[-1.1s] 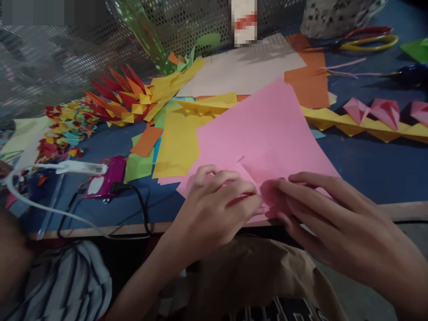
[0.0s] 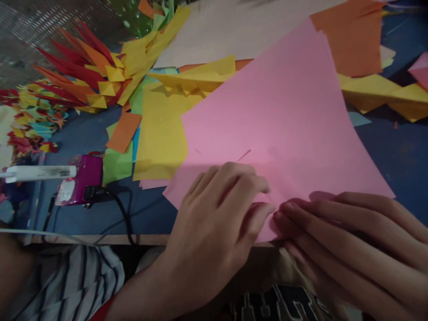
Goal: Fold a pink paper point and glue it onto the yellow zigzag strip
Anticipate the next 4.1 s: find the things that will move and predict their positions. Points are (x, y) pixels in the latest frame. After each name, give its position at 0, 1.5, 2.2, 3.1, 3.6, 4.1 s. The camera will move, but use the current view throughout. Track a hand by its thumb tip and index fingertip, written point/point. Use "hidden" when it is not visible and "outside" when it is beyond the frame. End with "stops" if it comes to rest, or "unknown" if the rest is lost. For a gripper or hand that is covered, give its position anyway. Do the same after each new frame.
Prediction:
small pink folded paper: (266, 198) (263, 216) (267, 194) (274, 198) (261, 202) (258, 200)
large pink paper sheet: (284, 138) (273, 160) (286, 140) (282, 138) stops
left hand: (264, 206)/(269, 202) (252, 256)/(267, 246) (256, 194)/(261, 186) (257, 204)/(261, 200) (247, 217)/(262, 205) (244, 219)/(259, 207)
right hand: (301, 240)/(277, 238) (303, 243)/(264, 212) (301, 209)/(280, 199) (283, 222)/(277, 216) unknown

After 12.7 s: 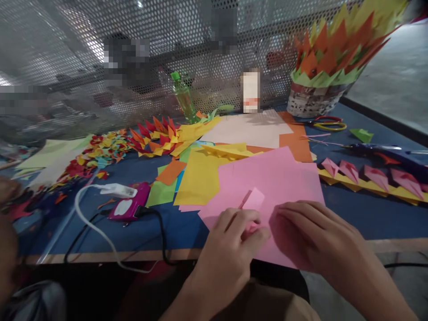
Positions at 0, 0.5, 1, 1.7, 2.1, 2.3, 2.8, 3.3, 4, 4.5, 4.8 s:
small pink folded paper: (252, 205) (255, 215) (263, 216) (268, 219) (270, 221) (269, 220) (269, 218) (262, 215) (265, 214) stops
left hand: (249, 232)/(267, 233) (258, 236)/(263, 229) (257, 236)/(271, 231) (269, 233)/(271, 234) (266, 224)/(268, 230) (265, 222)/(268, 228) (263, 223)/(268, 223) (252, 238)/(265, 235) (271, 244)/(272, 228) (265, 241)/(271, 238) (263, 239)/(267, 237)
right hand: (293, 227)/(277, 212) (288, 221)/(275, 207) (287, 231)/(269, 221) (306, 242)/(279, 233) (305, 249)/(280, 238) (301, 247)/(278, 238) (297, 247)/(281, 241) (299, 242)/(276, 232) (298, 249)/(282, 239) (303, 241)/(279, 227) (298, 241)/(280, 233)

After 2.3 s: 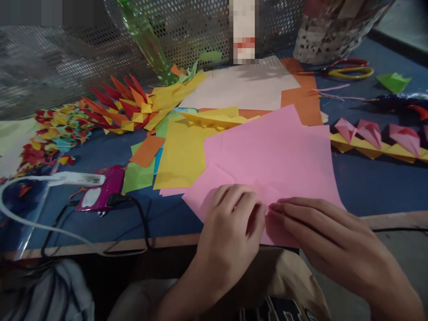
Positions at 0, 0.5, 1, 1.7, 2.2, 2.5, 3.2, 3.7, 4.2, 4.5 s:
small pink folded paper: (265, 201) (265, 198) (256, 195) (260, 194) stops
left hand: (259, 204)/(263, 210) (258, 205)/(263, 204) (244, 221)/(260, 217) (266, 228)/(268, 209) (260, 226)/(267, 223) (257, 223)/(261, 219) (254, 218)/(260, 208) (249, 231)/(255, 214) (248, 230)/(253, 214) (249, 227)/(251, 216)
right hand: (300, 227)/(275, 219) (295, 227)/(277, 223) (297, 222)/(272, 214) (297, 231)/(280, 222) (303, 221)/(277, 209) (298, 222)/(277, 214) (290, 225)/(269, 218) (288, 225)/(267, 215) (291, 233)/(269, 220) (288, 229)/(272, 224)

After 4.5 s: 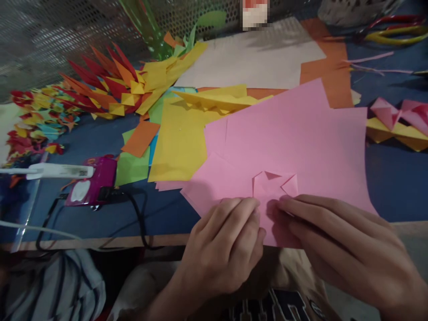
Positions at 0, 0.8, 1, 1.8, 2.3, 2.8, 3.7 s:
small pink folded paper: (274, 190) (285, 196) (285, 204) (285, 194) (290, 190) (289, 190) (294, 189)
large pink paper sheet: (294, 164) (294, 164) (294, 164) (297, 182) (296, 182) (298, 177) (298, 177)
left hand: (256, 227)/(259, 215) (289, 177)/(280, 172) (291, 174)/(279, 177) (284, 179)/(296, 179) (291, 182)/(291, 181) (284, 178)/(284, 181) (282, 191)/(290, 183)
right hand: (302, 231)/(283, 225) (301, 245)/(272, 229) (324, 228)/(303, 210) (314, 197)/(305, 188) (301, 192)/(297, 183) (304, 187)/(304, 187) (329, 202)/(310, 191)

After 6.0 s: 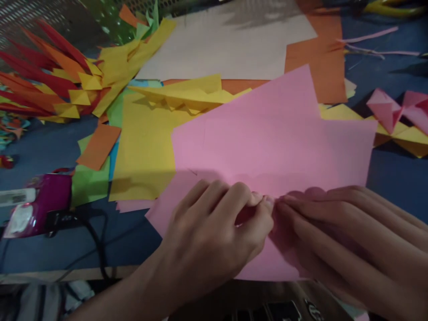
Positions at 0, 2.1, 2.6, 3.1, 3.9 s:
small pink folded paper: (270, 202) (268, 201) (259, 201) (271, 194) (270, 192)
left hand: (258, 212)/(265, 208) (256, 219)/(261, 208) (257, 225)/(273, 210) (274, 226)/(272, 199) (262, 216)/(265, 203)

